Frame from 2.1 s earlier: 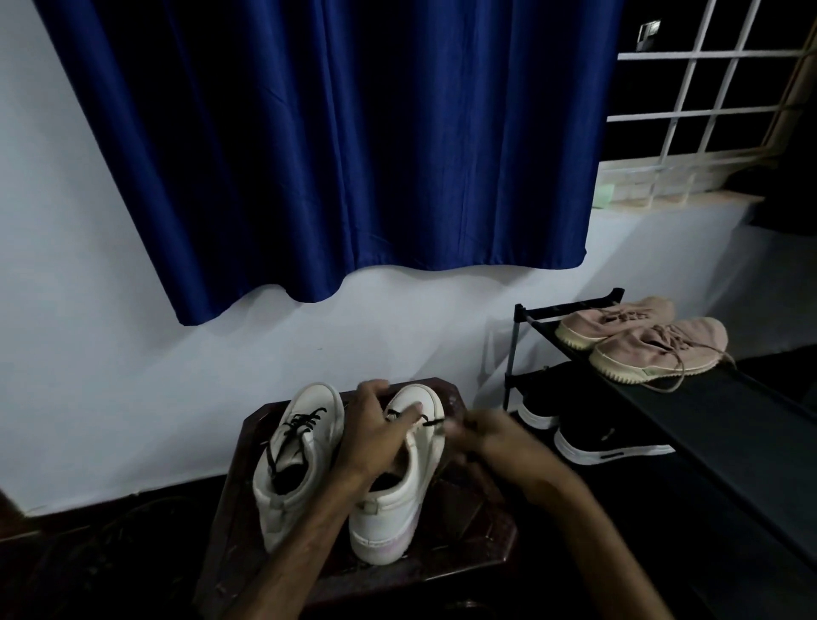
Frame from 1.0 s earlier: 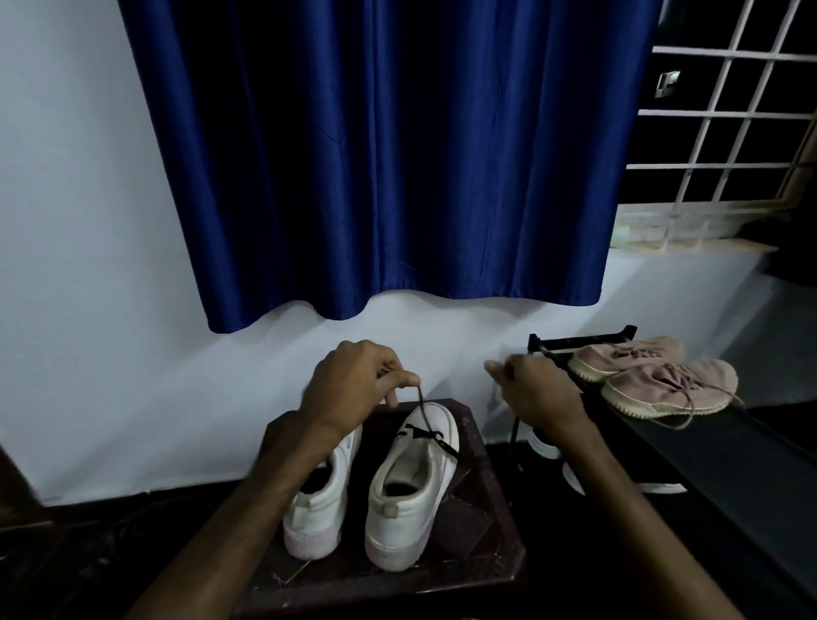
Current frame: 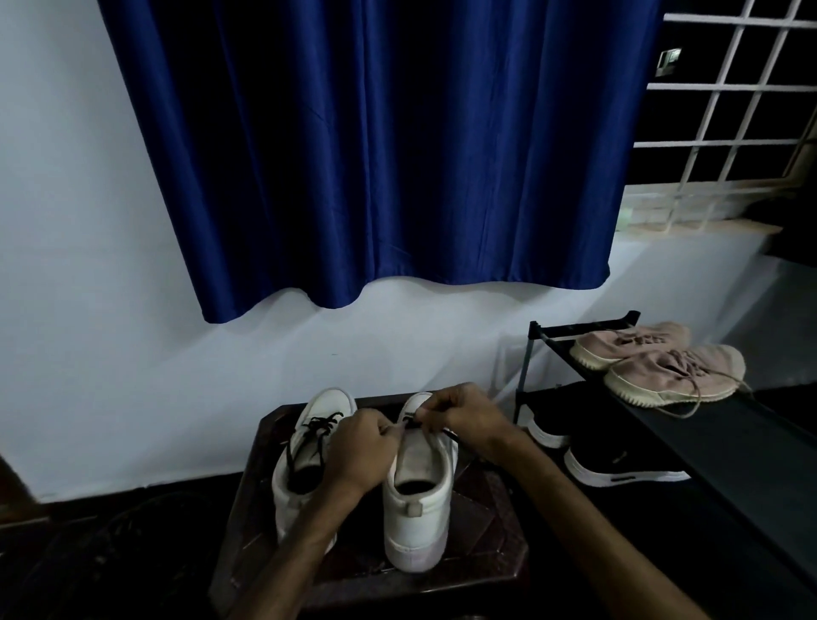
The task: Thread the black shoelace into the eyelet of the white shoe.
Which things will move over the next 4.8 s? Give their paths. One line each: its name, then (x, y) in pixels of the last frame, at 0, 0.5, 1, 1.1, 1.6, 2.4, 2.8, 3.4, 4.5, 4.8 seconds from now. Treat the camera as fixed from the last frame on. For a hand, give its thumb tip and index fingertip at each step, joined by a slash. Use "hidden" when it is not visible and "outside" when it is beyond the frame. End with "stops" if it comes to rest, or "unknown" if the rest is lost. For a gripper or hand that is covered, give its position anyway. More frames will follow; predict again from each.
white sneaker: (419, 486) (419, 484) (419, 486) (423, 486) (441, 481) (433, 481) (434, 482) (437, 482) stops
black shoelace: (414, 422) (404, 425) (398, 426) (399, 425) (408, 436) (406, 450) (410, 440) (406, 449) (352, 486) (382, 472)
left hand: (396, 422)/(391, 434) (392, 428)/(397, 436) (392, 429)/(394, 452) (387, 414)/(392, 444) (400, 460)/(400, 455) (412, 489)/(410, 520) (412, 460)/(417, 478) (425, 451)/(406, 439) (205, 429)/(220, 480) (285, 466)/(281, 529)
right hand: (416, 419)/(418, 423) (405, 425)/(412, 435) (398, 424)/(405, 427) (399, 425)/(406, 425) (418, 459)/(421, 438) (431, 457)/(431, 447) (425, 459)/(431, 450) (427, 455)/(437, 455) (427, 451)/(440, 444) (384, 438)/(388, 424)

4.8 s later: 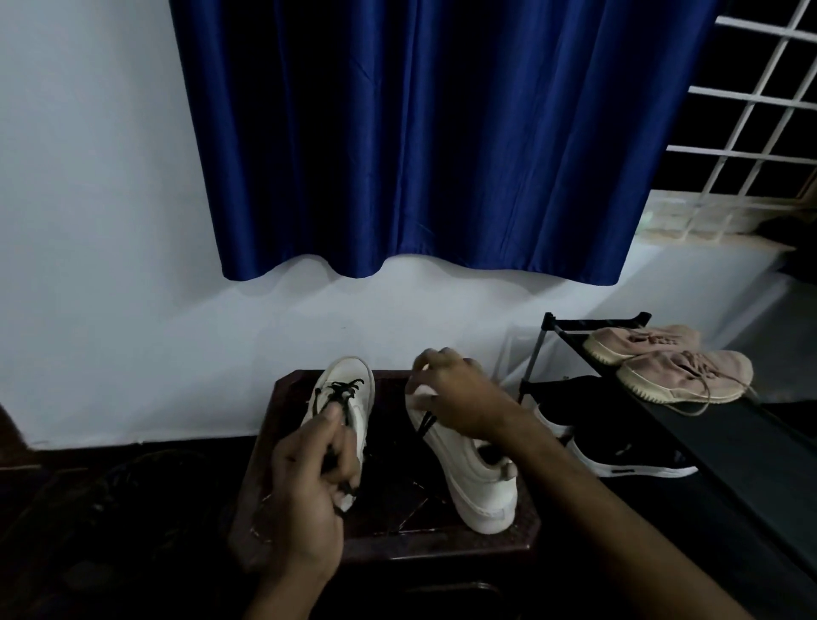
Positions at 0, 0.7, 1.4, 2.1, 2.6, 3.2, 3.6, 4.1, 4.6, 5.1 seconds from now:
black shoelace: (415, 435) (430, 345) (395, 316) (445, 396) (446, 391) (454, 396) (519, 362) (448, 400) (449, 405) (464, 401)
left hand: (338, 413)/(330, 473) (440, 464)/(419, 470) (321, 199)/(355, 205) (444, 364)/(459, 372) (431, 360)/(443, 375) (452, 370)/(459, 379) (569, 236)/(587, 237) (427, 314)/(419, 324) (465, 365)/(462, 368) (470, 391)/(465, 392)
right hand: (408, 406)/(411, 393) (414, 231)/(398, 246) (387, 289)/(381, 322) (475, 395)/(467, 383) (465, 361)/(469, 366) (465, 395)/(466, 386) (477, 393)/(496, 409) (479, 395)/(492, 406) (487, 392)/(490, 402) (491, 396)/(489, 403)

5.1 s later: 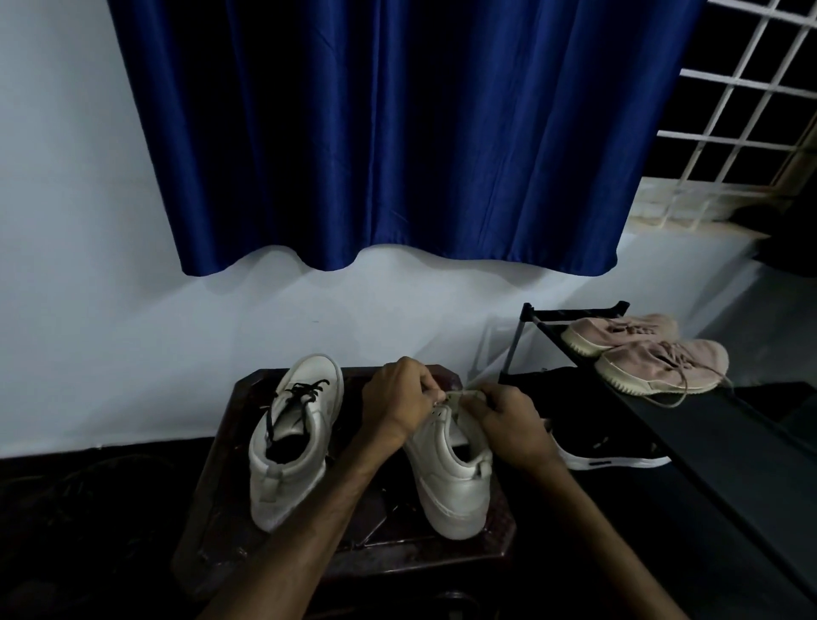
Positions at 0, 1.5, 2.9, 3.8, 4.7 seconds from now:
white sneaker: (444, 456) (426, 457) (408, 446) stops
black shoelace: (438, 401) (421, 387) (442, 407) (441, 423) (438, 422)
left hand: (444, 390)/(438, 391) (452, 402)/(450, 400) (431, 424)/(435, 417) (431, 423)/(432, 412) (433, 425)/(414, 361)
right hand: (466, 395)/(464, 403) (463, 381)/(448, 414) (435, 414)/(441, 428) (459, 447)/(474, 463) (469, 493)/(488, 515)

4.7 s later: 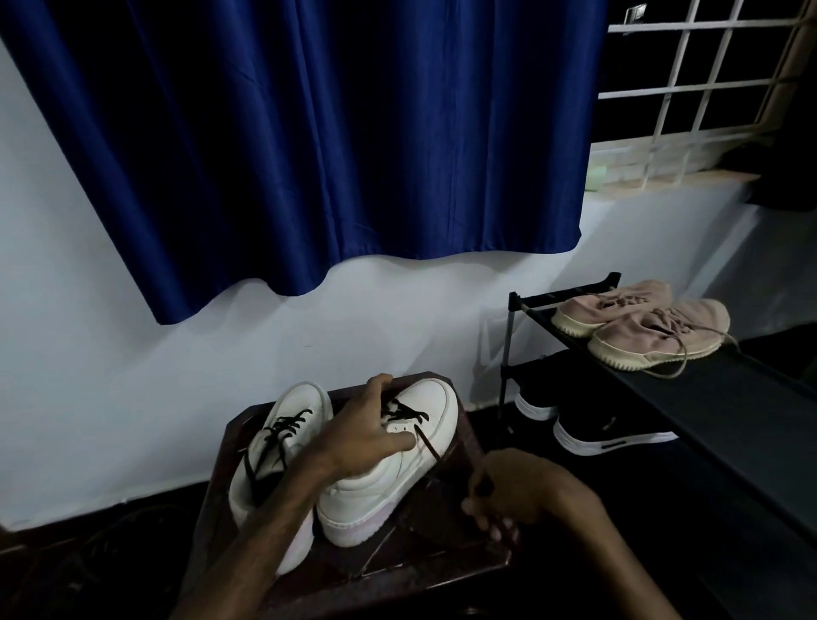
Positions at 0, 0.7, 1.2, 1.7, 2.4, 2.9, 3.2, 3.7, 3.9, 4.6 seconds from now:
black shoelace: (423, 435) (412, 421) (407, 416) (394, 406) (425, 356) (427, 339) (413, 362) (382, 395) (394, 397) (405, 408)
left hand: (417, 439)/(393, 375) (420, 443)/(388, 374) (421, 443)/(386, 377) (375, 420)/(376, 434) (336, 372)/(318, 365) (356, 339)/(372, 371) (305, 372)/(335, 376) (334, 350)/(365, 342) (368, 358)/(381, 341) (395, 437)/(371, 431)
right hand: (463, 504)/(484, 524) (424, 448)/(451, 462) (416, 436)/(434, 445) (411, 404)/(427, 408) (446, 286)/(433, 272) (466, 249)/(465, 225) (498, 300)/(490, 280) (457, 377)/(469, 360) (408, 337)/(388, 348) (414, 363)/(407, 372)

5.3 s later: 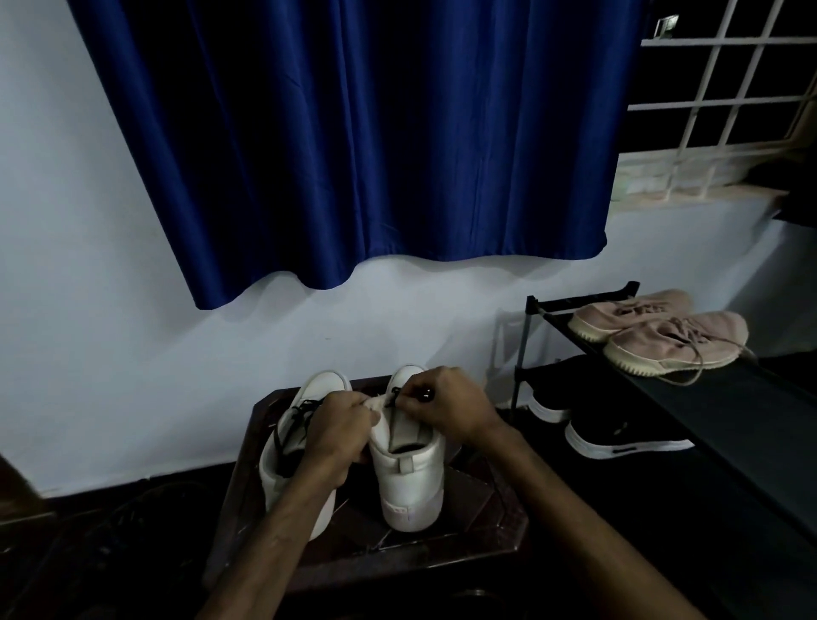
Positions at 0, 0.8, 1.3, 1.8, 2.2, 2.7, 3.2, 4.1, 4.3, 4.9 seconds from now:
white sneaker: (408, 453) (443, 451) (427, 449) (424, 449) (428, 450) (431, 448) (433, 448) (435, 446) (444, 441) (444, 441)
black shoelace: (402, 396) (408, 401) (401, 426) (406, 413) (398, 418) (395, 424) (401, 416) (393, 428) (409, 424) (410, 455)
left hand: (372, 417)/(383, 415) (409, 416)/(410, 419) (392, 464)/(395, 472) (412, 434)/(414, 455) (395, 433)/(388, 441) (399, 489)/(403, 487) (395, 430)/(382, 431) (437, 498)/(421, 521) (431, 525)/(399, 545) (417, 521)/(387, 540)
right hand: (396, 398)/(399, 399) (424, 406)/(426, 417) (422, 445)/(418, 408) (421, 430)/(430, 419) (427, 429)/(445, 432) (431, 427)/(445, 431) (431, 429)/(448, 432) (433, 427)/(451, 429) (425, 396)/(438, 393) (390, 429)/(386, 420)

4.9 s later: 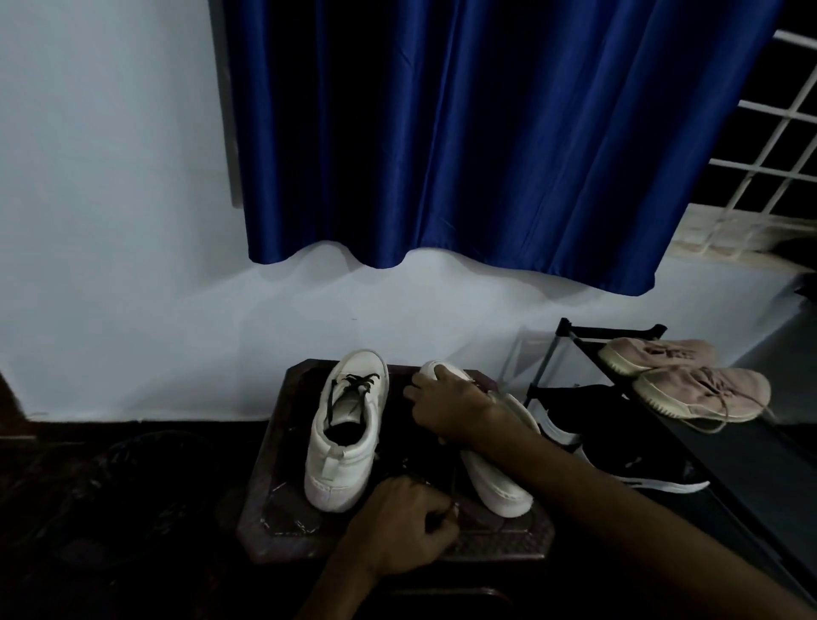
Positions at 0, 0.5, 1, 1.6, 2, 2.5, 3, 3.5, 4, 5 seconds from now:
white sneaker: (475, 441) (475, 441) (475, 441) (475, 441) (475, 441) (475, 441) (492, 441) (497, 443) (497, 444) (455, 447)
black shoelace: (447, 447) (452, 416) (459, 367) (407, 319) (429, 320) (472, 395) (489, 381) (505, 386) (505, 387) (493, 413)
left hand: (459, 511)/(428, 525) (460, 500)/(429, 514) (443, 436)/(440, 426) (376, 289)/(390, 303) (368, 345)/(363, 345) (472, 303)/(482, 330) (495, 358)/(487, 378) (502, 383)/(500, 383) (497, 381)/(491, 385) (473, 400)/(479, 405)
right hand: (432, 418)/(426, 408) (431, 352)/(435, 369) (418, 298)/(433, 322) (465, 266)/(471, 266) (526, 250)/(511, 264) (475, 315)/(483, 295) (504, 389)/(505, 396) (514, 387)/(514, 399) (513, 386)/(512, 399) (510, 433)/(500, 427)

